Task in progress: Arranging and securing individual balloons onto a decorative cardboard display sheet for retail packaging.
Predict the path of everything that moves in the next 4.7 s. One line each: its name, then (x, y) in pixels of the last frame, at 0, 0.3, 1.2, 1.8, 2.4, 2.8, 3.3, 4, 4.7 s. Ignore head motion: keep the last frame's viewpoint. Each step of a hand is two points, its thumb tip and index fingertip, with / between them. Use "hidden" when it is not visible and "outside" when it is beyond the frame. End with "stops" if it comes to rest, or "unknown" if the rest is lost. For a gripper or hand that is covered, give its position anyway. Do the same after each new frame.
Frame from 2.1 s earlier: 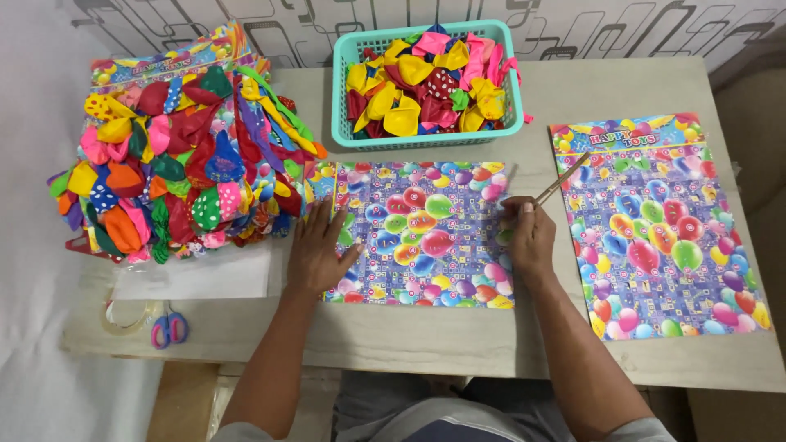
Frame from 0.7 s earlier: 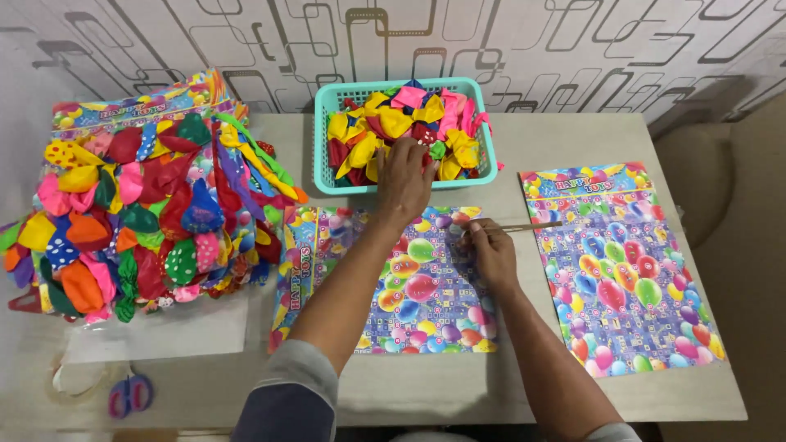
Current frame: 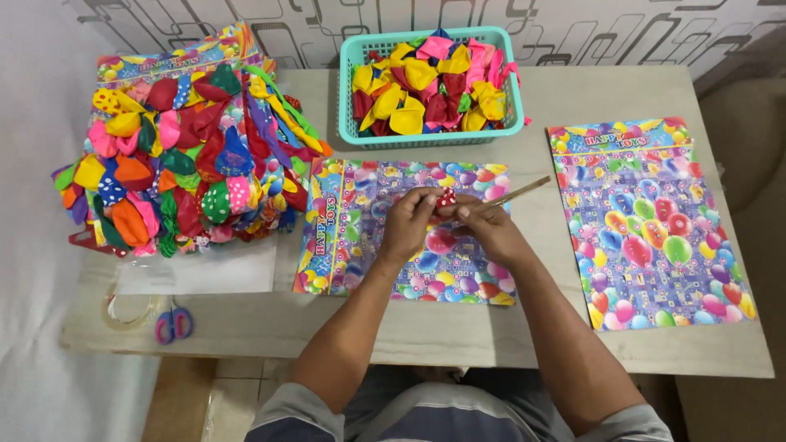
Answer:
thin wooden stick tool: (507, 196) (516, 202) (534, 215) (553, 211) (503, 204) (503, 203) (499, 207) (581, 195) (529, 175)
red polka-dot balloon: (446, 200) (458, 196) (474, 204) (455, 199) (455, 196) (454, 196) (453, 197) (507, 194) (485, 165)
left hand: (430, 196)/(440, 188) (452, 228)/(441, 188) (422, 215)/(427, 211) (431, 220)/(430, 213) (434, 221)/(434, 212) (434, 224)/(439, 212) (434, 226)/(438, 219) (442, 193)/(441, 187) (457, 179)/(458, 173)
right hand: (459, 206)/(446, 208) (484, 201)/(461, 200) (504, 212)/(481, 208) (508, 200)/(490, 197) (459, 207)/(457, 211) (455, 209)/(454, 214) (453, 213)/(455, 216) (541, 178)/(541, 183) (480, 174)/(481, 178)

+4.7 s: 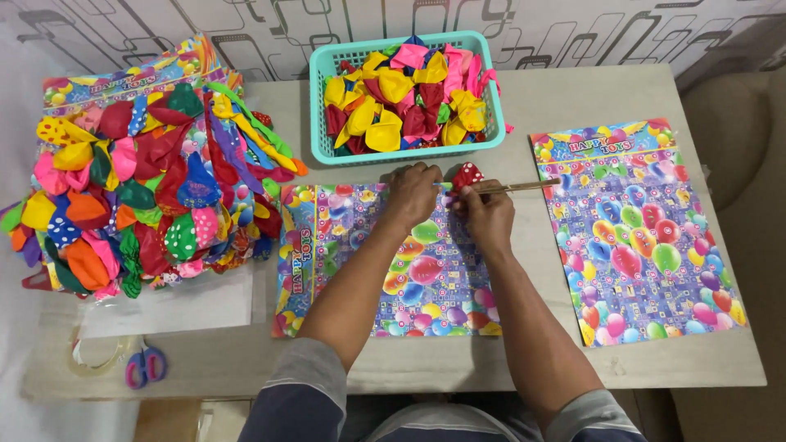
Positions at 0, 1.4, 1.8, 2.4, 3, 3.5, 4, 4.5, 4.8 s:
thin wooden stick tool: (513, 187) (527, 197) (528, 199) (522, 197) (530, 198) (500, 196) (488, 214) (507, 212) (510, 213)
yellow balloon: (383, 134) (383, 134) (383, 134) (390, 128) (429, 239) (424, 235) (426, 237) (442, 232) (445, 232)
left hand: (439, 189)/(440, 182) (439, 216)/(440, 197) (438, 206)/(434, 193) (403, 152)/(390, 149) (415, 220)/(413, 212) (405, 220)/(399, 214) (412, 222)/(412, 213) (418, 219)/(420, 217) (424, 223)/(427, 216)
right hand: (462, 187)/(463, 191) (480, 188)/(480, 193) (476, 195)/(480, 199) (471, 197)/(477, 202) (473, 197)/(477, 199) (458, 211)/(460, 212) (442, 239)/(446, 239) (457, 236)/(462, 236) (459, 236)/(464, 236)

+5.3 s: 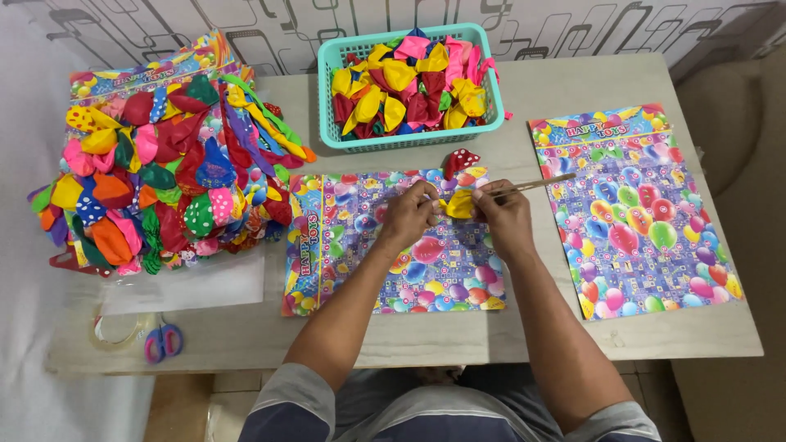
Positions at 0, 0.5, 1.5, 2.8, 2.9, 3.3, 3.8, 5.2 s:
thin wooden stick tool: (526, 187) (504, 184) (558, 175) (490, 188) (498, 184) (509, 184) (515, 183) (519, 179)
yellow balloon: (459, 205) (446, 202) (488, 193) (450, 198) (453, 195) (456, 197) (455, 195) (465, 186)
left hand: (433, 204)/(438, 200) (436, 204)/(439, 201) (428, 179)/(427, 168) (435, 170)/(439, 172) (435, 170)/(437, 173) (436, 170)/(438, 172) (431, 179)/(431, 168) (449, 140)/(427, 119)
right hand: (474, 192)/(478, 195) (456, 193)/(459, 193) (502, 169)/(503, 177) (445, 192)/(451, 193) (452, 189)/(457, 193) (461, 186)/(465, 191) (466, 181)/(468, 185) (472, 182)/(472, 184)

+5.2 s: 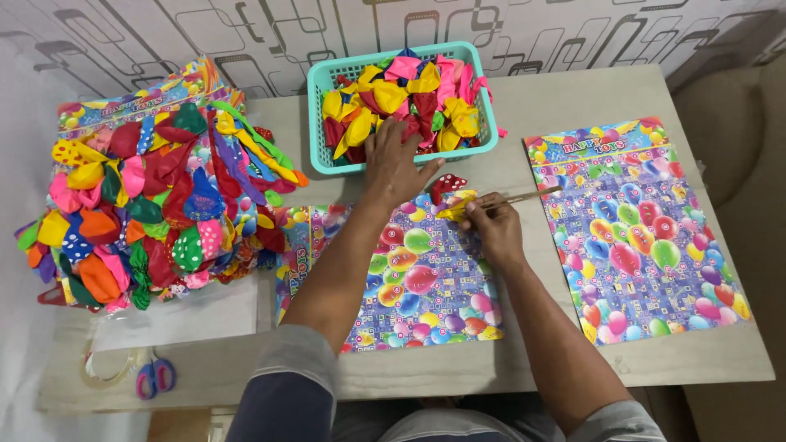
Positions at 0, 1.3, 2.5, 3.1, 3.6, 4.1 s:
thin wooden stick tool: (515, 200) (514, 200) (473, 229) (496, 220) (497, 220) (524, 215)
light green polka-dot balloon: (437, 120) (428, 118) (428, 240) (436, 240) (437, 238) (444, 231)
left hand: (442, 161)/(420, 140) (443, 123)/(427, 119) (415, 237)/(408, 230) (405, 240)/(407, 242) (401, 242)/(404, 231) (416, 241)/(416, 232)
right hand: (467, 204)/(467, 206) (462, 207)/(464, 210) (438, 253)/(440, 256) (465, 238)/(466, 239) (465, 235)/(467, 239) (480, 219)/(479, 223)

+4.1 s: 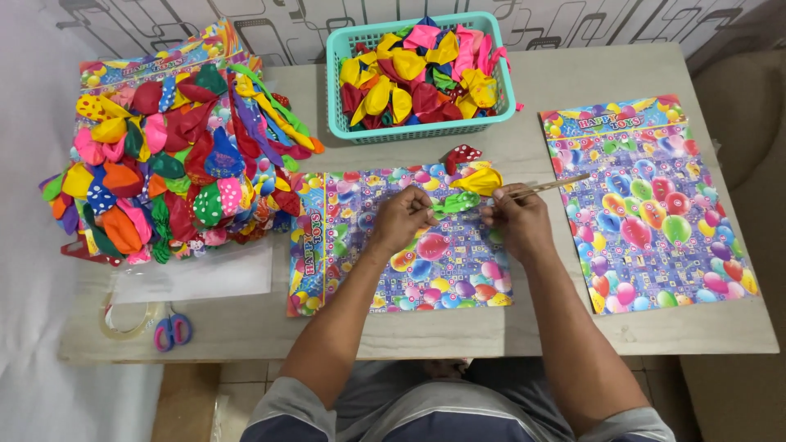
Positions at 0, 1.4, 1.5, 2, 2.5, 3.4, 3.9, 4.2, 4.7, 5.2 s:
thin wooden stick tool: (540, 188) (499, 193) (498, 193) (513, 192) (562, 183) (504, 185) (524, 190) (544, 185) (542, 186) (537, 186)
light green polka-dot balloon: (458, 203) (443, 209) (442, 209) (458, 208) (495, 205) (460, 205) (464, 201) (473, 197) stops
left hand: (430, 211)/(431, 203) (433, 207)/(437, 203) (432, 207)/(436, 203) (443, 204)/(443, 193) (432, 176)/(430, 164) (439, 165)/(441, 168) (440, 170)/(437, 158) (445, 215)/(437, 183) (469, 144)/(455, 124) (484, 131)/(470, 118)
right hand: (495, 191)/(494, 195) (456, 197)/(456, 198) (456, 199)/(454, 201) (474, 195)/(474, 199) (508, 186)/(504, 194) (459, 195)/(462, 204) (478, 189)/(476, 197) (497, 180)/(495, 184) (494, 183)/(491, 185) (491, 186)/(489, 189)

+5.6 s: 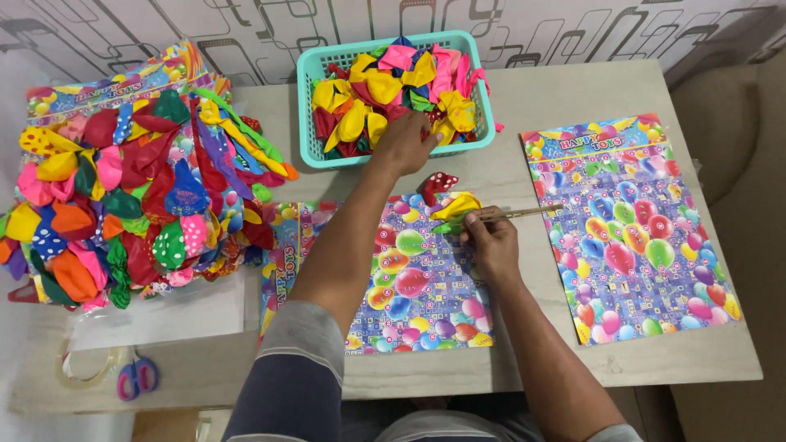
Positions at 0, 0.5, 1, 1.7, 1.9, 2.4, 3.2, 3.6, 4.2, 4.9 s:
plain light green balloon: (420, 102) (420, 102) (420, 102) (421, 99) (407, 95) (393, 217) (380, 232) (378, 204) stops
dark green balloon: hidden hidden hidden hidden hidden hidden hidden hidden (419, 92) (412, 263)
left hand: (440, 140)/(431, 132) (424, 133)/(426, 144) (353, 112)/(362, 109) (424, 102)/(419, 99) (403, 98)/(404, 95) (400, 226)/(395, 212) (368, 211)/(374, 204) (419, 134)/(412, 128) (420, 98)/(417, 102) (410, 228)/(414, 210)
right hand: (470, 215)/(468, 218) (469, 217)/(467, 220) (470, 219)/(468, 222) (468, 217)/(466, 220) (467, 213)/(465, 217) (469, 207)/(468, 210) (480, 203)/(478, 205) (474, 212)/(472, 214) (470, 214)/(467, 215) (474, 206)/(471, 208)

